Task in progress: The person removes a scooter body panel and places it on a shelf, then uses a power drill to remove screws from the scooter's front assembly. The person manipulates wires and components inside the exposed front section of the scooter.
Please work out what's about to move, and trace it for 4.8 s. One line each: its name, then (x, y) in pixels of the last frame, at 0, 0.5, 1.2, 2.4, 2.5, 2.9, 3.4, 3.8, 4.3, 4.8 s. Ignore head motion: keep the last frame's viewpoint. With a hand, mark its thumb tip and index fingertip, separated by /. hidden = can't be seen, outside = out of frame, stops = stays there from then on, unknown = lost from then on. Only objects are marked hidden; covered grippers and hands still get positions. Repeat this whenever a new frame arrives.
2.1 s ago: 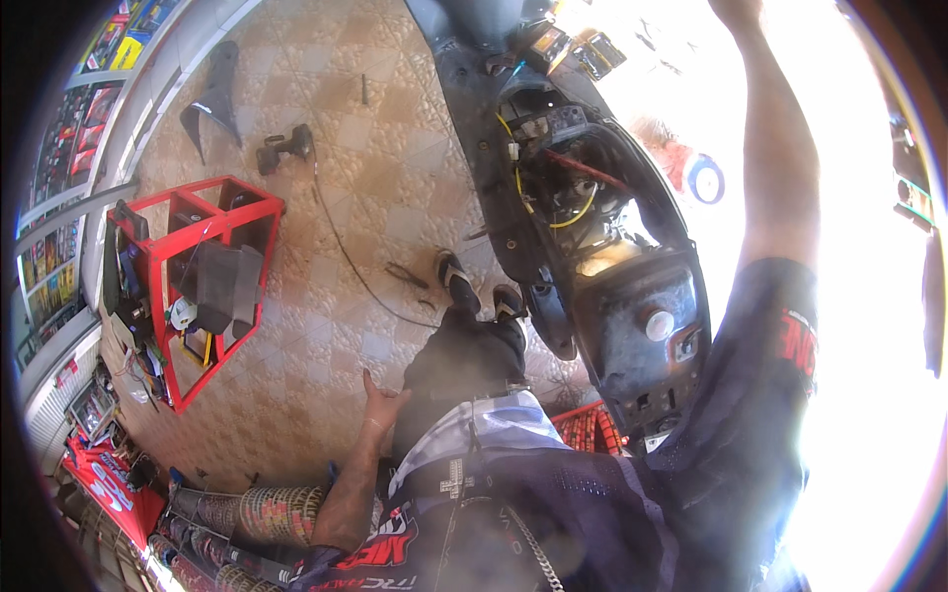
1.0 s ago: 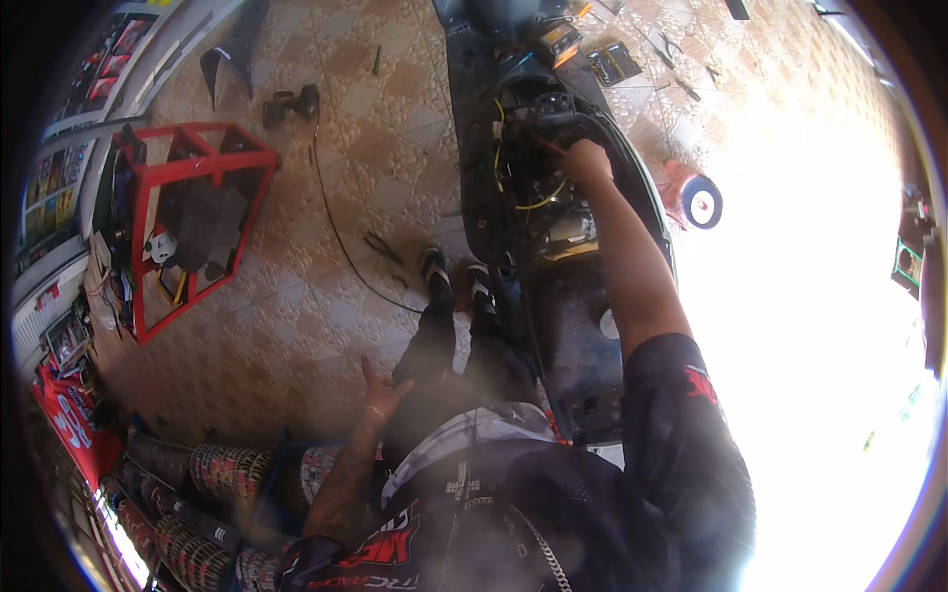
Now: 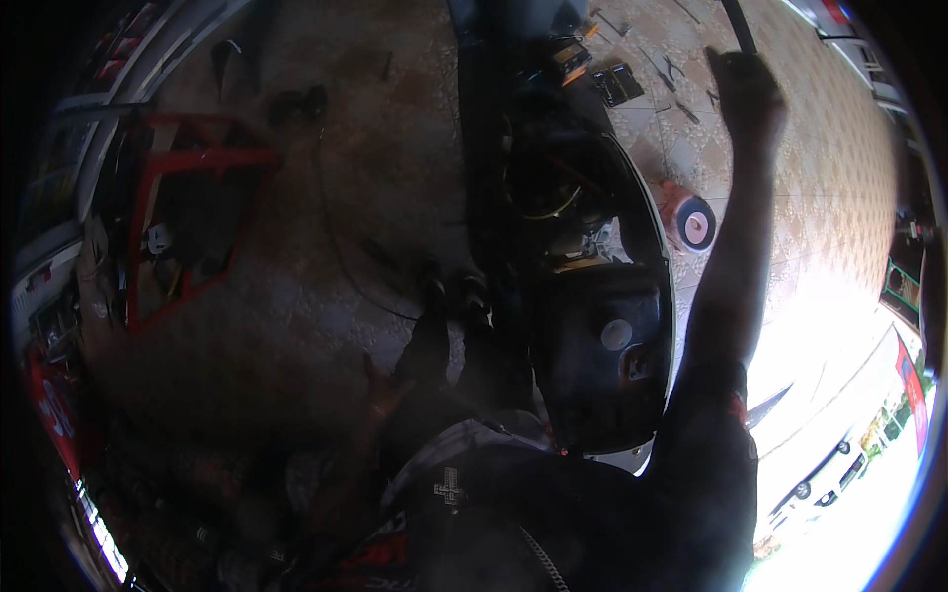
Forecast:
black scooter throttle grip: (739, 27) outside (747, 3) (737, 1) outside (735, 2) (744, 11) (737, 9) stops
left hand: (412, 382)/(369, 358) (413, 393)/(367, 364) (391, 373)/(353, 341) (407, 340)/(370, 303) (410, 339)/(374, 302) (413, 329)/(373, 292) (402, 333)/(368, 301) (414, 322)/(380, 277) (413, 327)/(378, 284) (395, 327)/(377, 292)
right hand: (687, 58)/(713, 62) outside/(716, 4) (719, 4)/(732, 17) outside/(732, 15) outside/(734, 16) (716, 2)/(724, 19) (725, 6)/(734, 23) (722, 7)/(729, 23) (711, 6)/(718, 25) (721, 9)/(730, 24)

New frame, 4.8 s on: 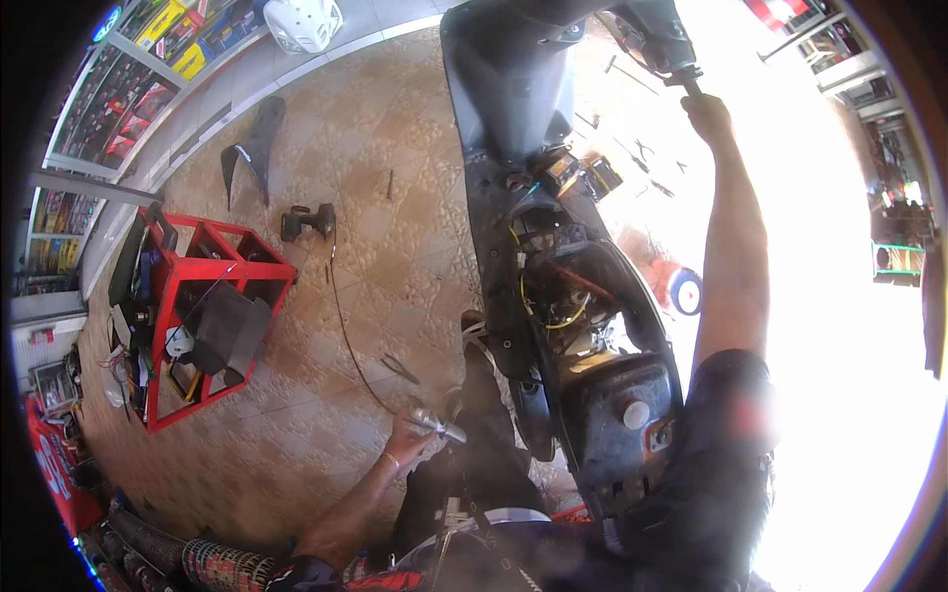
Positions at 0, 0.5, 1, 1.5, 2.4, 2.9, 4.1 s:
left hand: (433, 438)/(411, 407) (440, 430)/(405, 402) (452, 435)/(417, 403) (441, 437)/(408, 409) (457, 443)/(422, 413) (440, 448)/(406, 423) (447, 441)/(414, 415)

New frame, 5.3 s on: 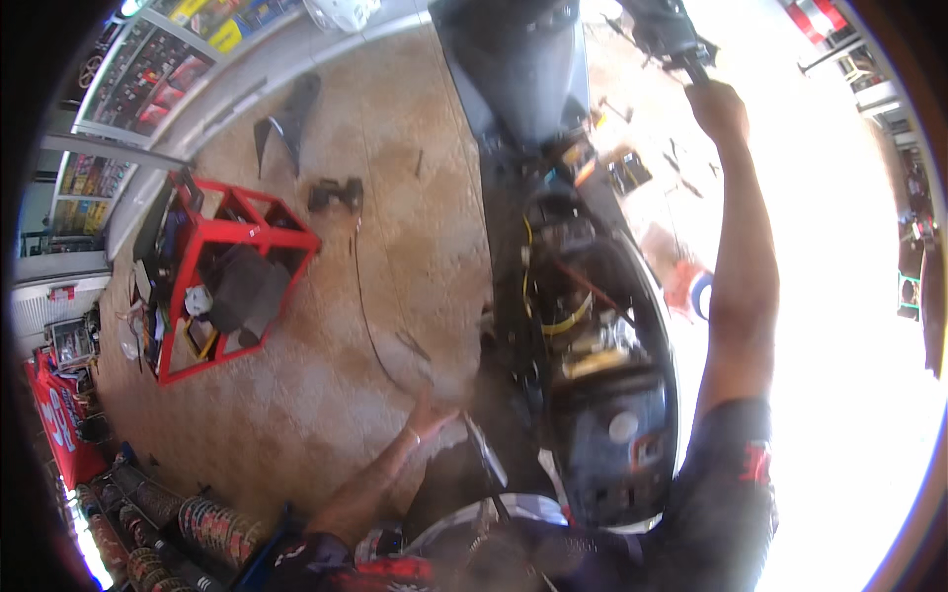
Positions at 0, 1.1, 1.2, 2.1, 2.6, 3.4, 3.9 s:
left hand: (455, 408)/(433, 379) (554, 350)/(543, 331) (560, 346)/(549, 332) (572, 321)/(572, 318) (573, 296)/(582, 299) (604, 302)/(605, 291) (603, 298)/(600, 290)
right hand: (693, 85)/(702, 92) (706, 85)/(712, 99) (706, 84)/(712, 96) (707, 81)/(716, 96) (708, 77)/(716, 93) (718, 74)/(726, 86) (715, 80)/(723, 91)

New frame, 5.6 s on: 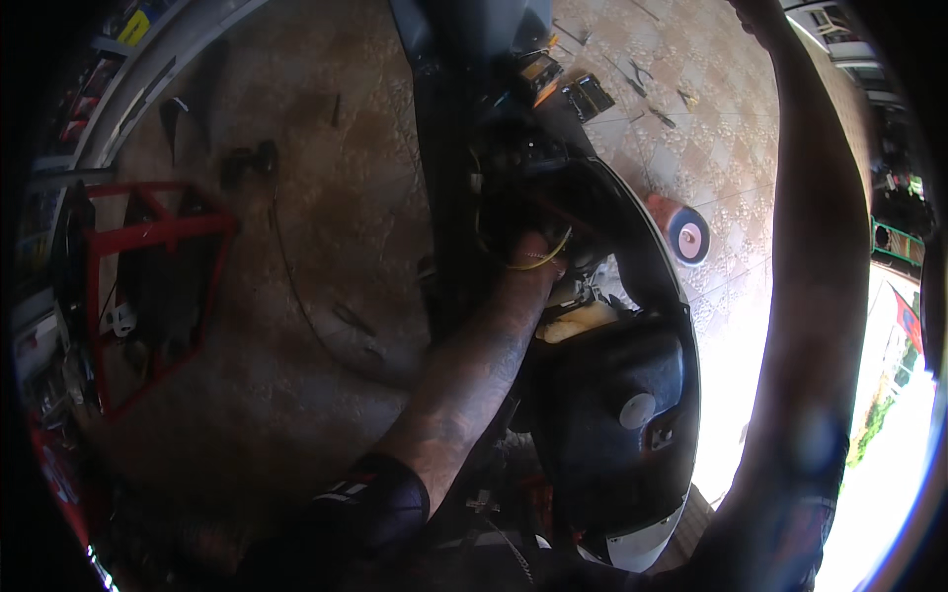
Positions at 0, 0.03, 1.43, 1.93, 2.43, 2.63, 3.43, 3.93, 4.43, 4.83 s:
left hand: (561, 238)/(556, 229) (561, 238)/(556, 229) (563, 241)/(560, 234) (560, 248)/(559, 242) (561, 237)/(561, 233) (563, 229)/(567, 227) (549, 228)/(560, 230) (533, 274)/(535, 278) (469, 270)/(448, 258) (382, 215)/(376, 194)
right hand: outside outside outside outside outside outside outside outside/(716, 11) (710, 26)/(756, 29) (467, 463)/(481, 455)

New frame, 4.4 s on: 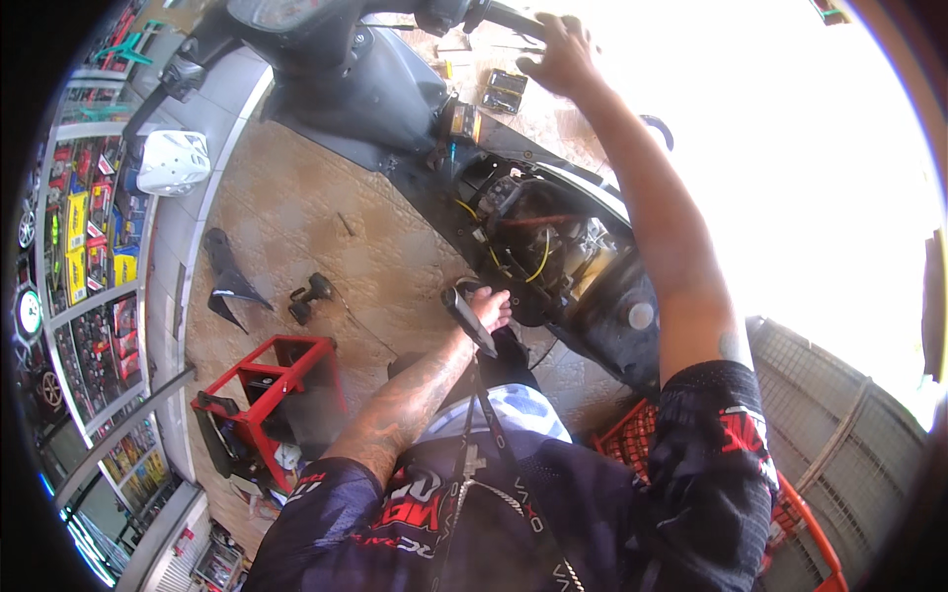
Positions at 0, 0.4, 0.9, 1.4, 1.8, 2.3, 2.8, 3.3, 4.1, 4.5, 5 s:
left hand: (507, 292)/(493, 289) (443, 298)/(430, 285) (405, 329)/(398, 315) (389, 356)/(383, 343) (398, 355)/(391, 338) (396, 351)/(389, 332) (365, 337)/(360, 321) (355, 328)/(351, 314) stops
right hand: (528, 64)/(556, 28) (568, 399)/(576, 391) (541, 427)/(545, 425) (553, 436)/(556, 435) (519, 467)/(516, 470) (537, 438)/(536, 439) (522, 425)/(526, 422) (512, 409)/(518, 407) (504, 415)/(510, 413) stops

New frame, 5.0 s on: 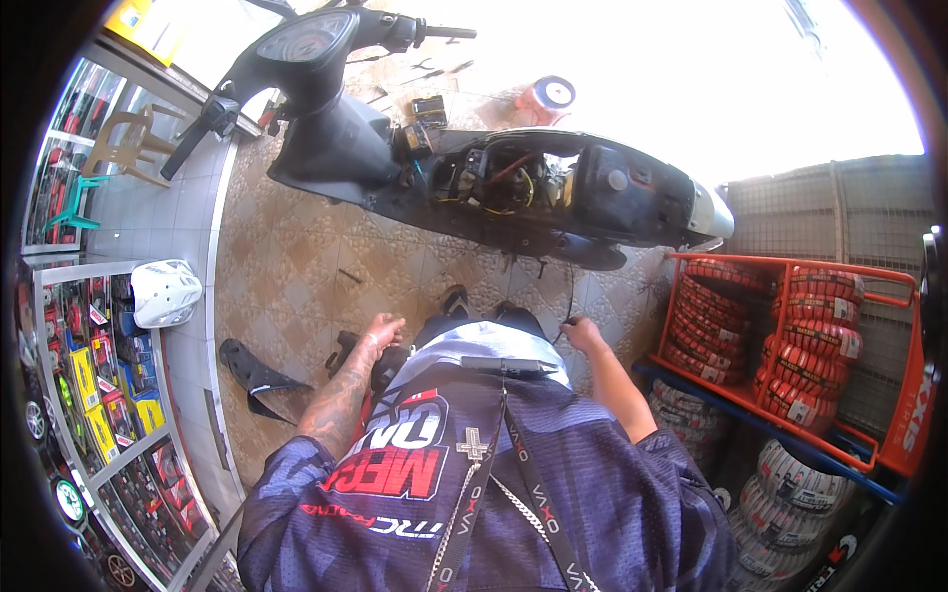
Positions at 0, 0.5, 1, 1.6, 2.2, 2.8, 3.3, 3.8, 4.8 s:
left hand: (404, 321)/(391, 315) (405, 322)/(391, 316) (404, 321)/(389, 316) (403, 324)/(388, 317) (407, 332)/(390, 326) (428, 357)/(402, 349) (430, 366)/(402, 356) (427, 368)/(396, 357) (410, 377)/(383, 365)
right hand: (561, 327)/(566, 326) (563, 323)/(568, 323) (562, 327)/(566, 328) (558, 326)/(563, 325) (563, 302)/(562, 302) (567, 241)/(563, 237) (559, 244)/(561, 242) (558, 243)/(566, 236) (567, 246)/(570, 238)

